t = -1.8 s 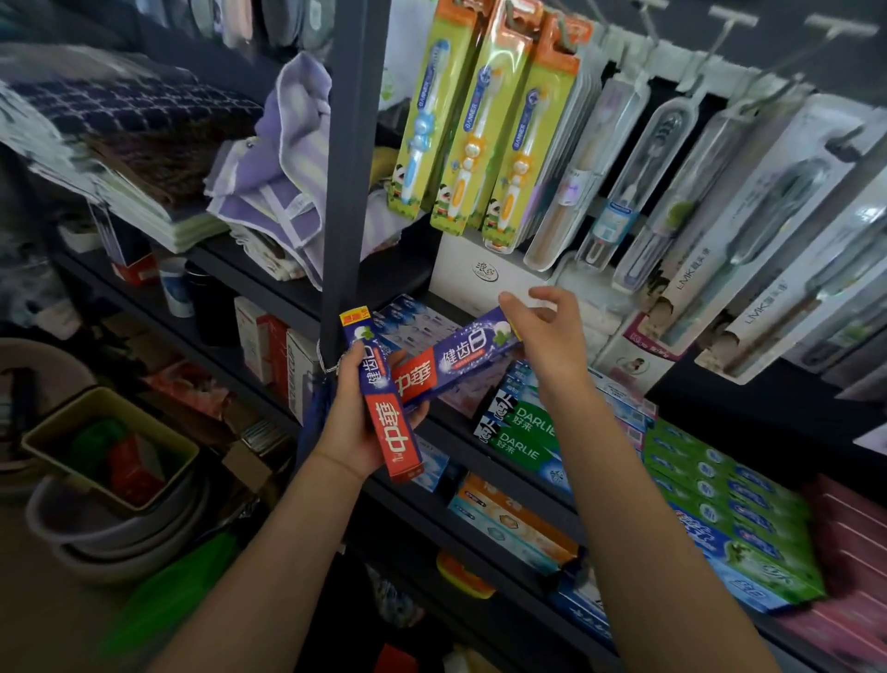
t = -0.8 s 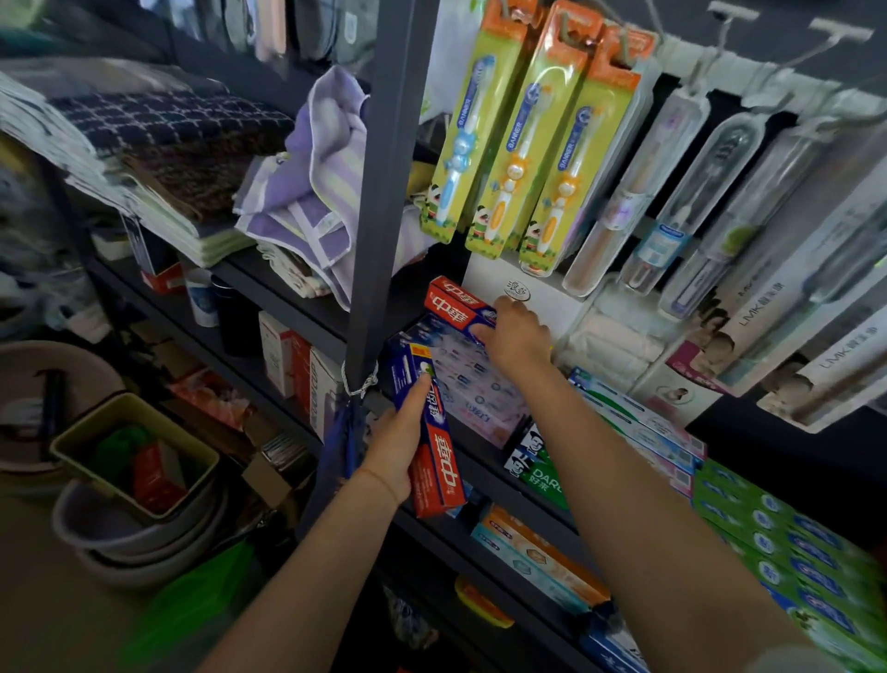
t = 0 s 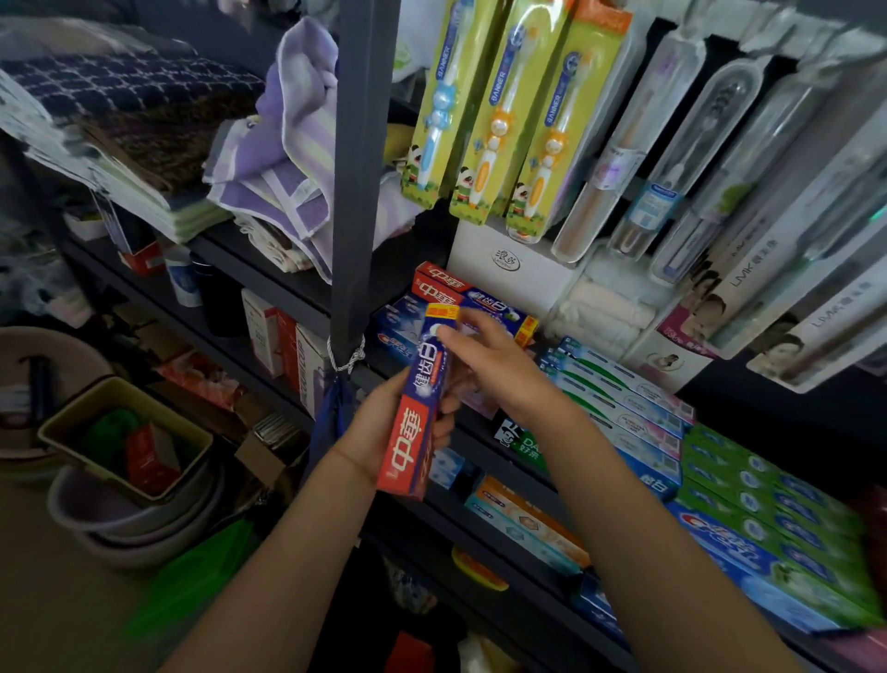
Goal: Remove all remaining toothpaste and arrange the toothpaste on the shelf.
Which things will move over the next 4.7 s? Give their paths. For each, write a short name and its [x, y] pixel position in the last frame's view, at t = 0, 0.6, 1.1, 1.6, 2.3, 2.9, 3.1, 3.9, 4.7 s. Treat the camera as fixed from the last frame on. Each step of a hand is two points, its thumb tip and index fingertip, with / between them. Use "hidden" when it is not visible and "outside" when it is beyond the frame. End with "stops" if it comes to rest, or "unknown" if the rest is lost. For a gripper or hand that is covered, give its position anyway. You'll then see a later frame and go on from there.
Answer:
red and blue toothpaste box: [420, 400] [466, 375] [483, 362] [461, 312] [460, 314] [455, 308] stops
left hand: [431, 360]/[462, 389] [449, 404]/[436, 396] [414, 347]/[420, 332] [449, 379]/[450, 334] [454, 380]/[451, 344] outside outside outside outside
right hand: [436, 331]/[441, 315] [500, 307]/[523, 319] [517, 391]/[531, 376] [478, 325]/[508, 304] [492, 335]/[492, 338] outside outside outside outside

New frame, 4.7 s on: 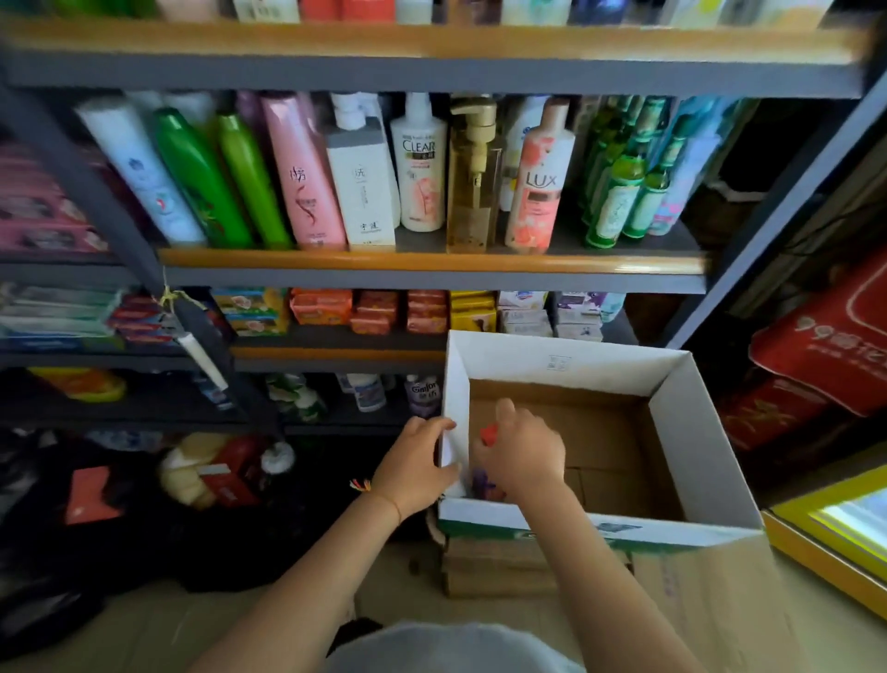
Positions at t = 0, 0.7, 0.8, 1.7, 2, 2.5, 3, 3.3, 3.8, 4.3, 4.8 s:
red and blue toothpaste box: [486, 458] [126, 482] outside outside outside outside outside outside outside outside outside
left hand: [459, 462]/[455, 422] [141, 448]/[200, 476] outside/[84, 520] outside outside outside outside outside outside outside outside
right hand: [478, 435]/[497, 415] [149, 416]/[191, 427] outside/[28, 487] outside outside outside outside outside outside outside outside

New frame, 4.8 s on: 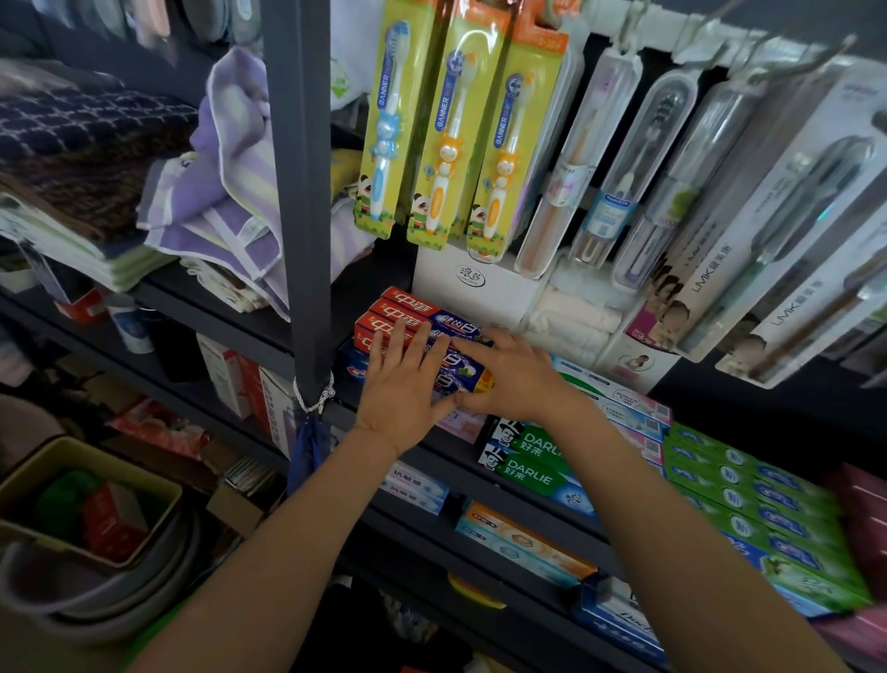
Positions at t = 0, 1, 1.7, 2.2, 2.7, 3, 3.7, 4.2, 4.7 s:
left hand: [462, 392]/[438, 344] [460, 392]/[438, 345] [450, 392]/[444, 336] [451, 388]/[440, 347] [433, 393]/[418, 342] [440, 429]/[415, 384] [483, 394]/[480, 350] [490, 410]/[486, 353] [494, 405]/[483, 353]
right hand: [451, 397]/[454, 331] [461, 400]/[469, 334] [478, 409]/[472, 336] [439, 389]/[461, 315] [442, 387]/[453, 317] [443, 387]/[453, 316] [525, 328]/[517, 322] [511, 349]/[509, 344] [498, 357]/[499, 355]

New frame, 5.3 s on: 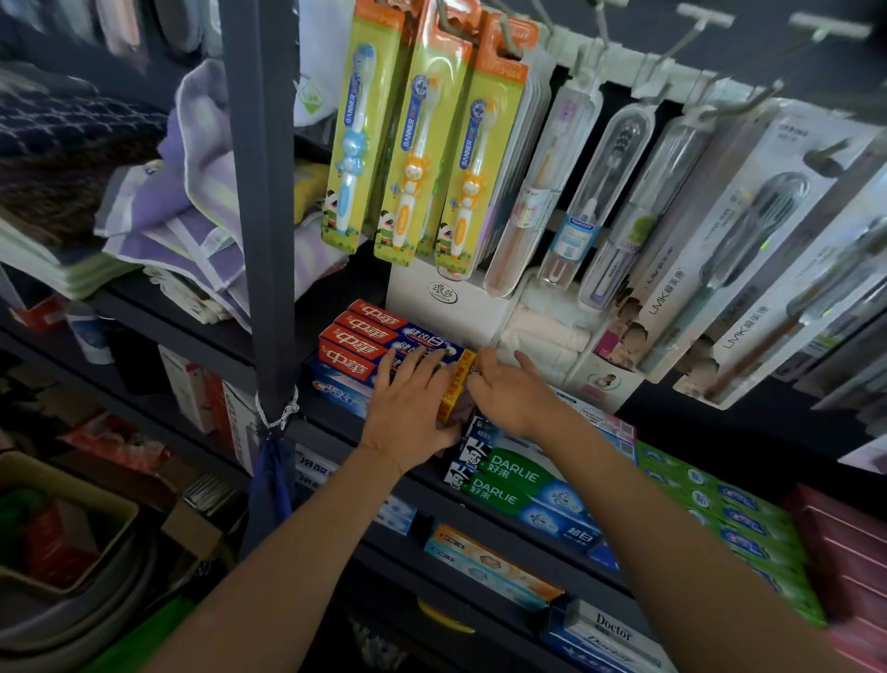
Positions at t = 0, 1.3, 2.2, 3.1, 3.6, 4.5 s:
left hand: [454, 428]/[446, 371] [461, 415]/[439, 372] [427, 410]/[390, 350] [441, 407]/[418, 341] [450, 409]/[441, 347] [509, 479]/[496, 413]
right hand: [476, 368]/[481, 356] [481, 349]/[484, 362] [396, 370]/[405, 326] [462, 321]/[471, 327] [448, 343]/[443, 352] [529, 449]/[555, 397]

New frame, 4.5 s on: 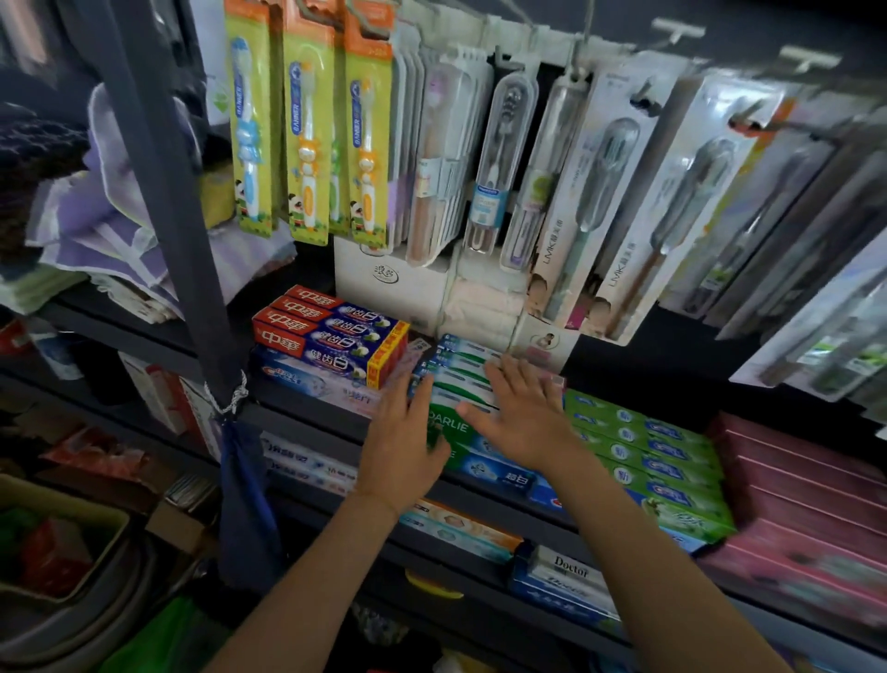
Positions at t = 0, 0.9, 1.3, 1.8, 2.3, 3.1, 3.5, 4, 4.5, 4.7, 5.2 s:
left hand: [445, 434]/[429, 375] [469, 430]/[436, 358] [433, 433]/[431, 357] [427, 419]/[427, 353] [450, 438]/[474, 355] [453, 438]/[461, 361] [451, 438]/[461, 363] [430, 458]/[438, 443] [438, 467]/[452, 457] [439, 459]/[451, 449] [444, 440]/[442, 421]
right hand: [458, 403]/[487, 357] [472, 395]/[487, 353] [455, 429]/[500, 367] [461, 433]/[507, 374] [470, 459]/[517, 370] [470, 379]/[498, 356] [465, 387]/[489, 356] [456, 468]/[477, 362] [458, 455]/[479, 358] [458, 451]/[480, 354] [486, 382]/[528, 345]

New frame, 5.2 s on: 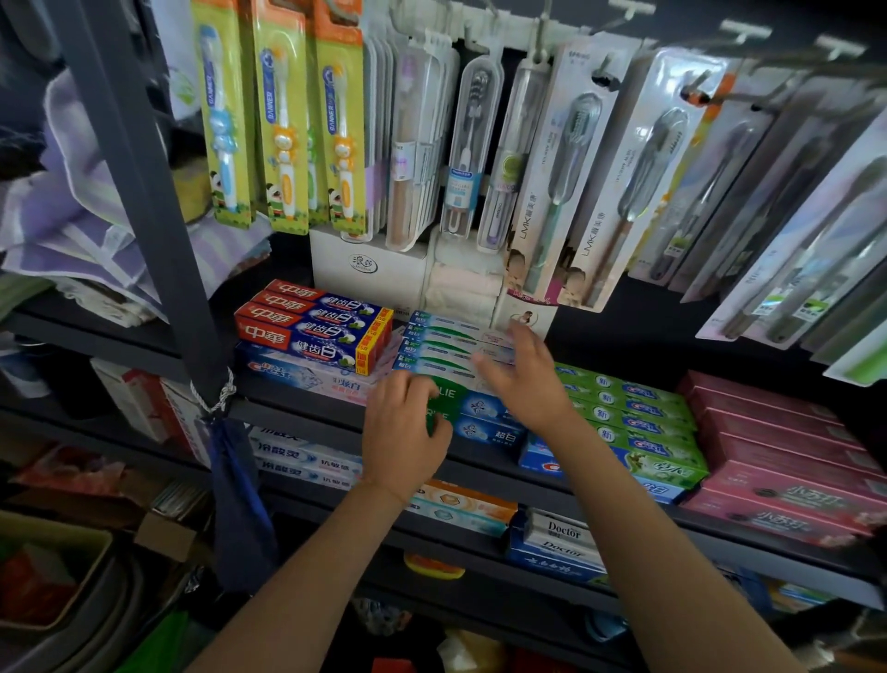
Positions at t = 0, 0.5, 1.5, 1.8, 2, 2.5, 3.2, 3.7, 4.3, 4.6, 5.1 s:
left hand: [437, 417]/[434, 398] [489, 428]/[493, 341] [483, 420]/[491, 343] [485, 421]/[490, 344] [485, 423]/[488, 341] [485, 414]/[484, 343] stops
right hand: [473, 358]/[510, 321] [523, 351]/[530, 341] [497, 374]/[524, 354] [536, 370]/[536, 375] [525, 414]/[528, 441] [487, 463]/[529, 434] [482, 466]/[518, 430] [497, 452]/[526, 416] [495, 407]/[522, 377] stops

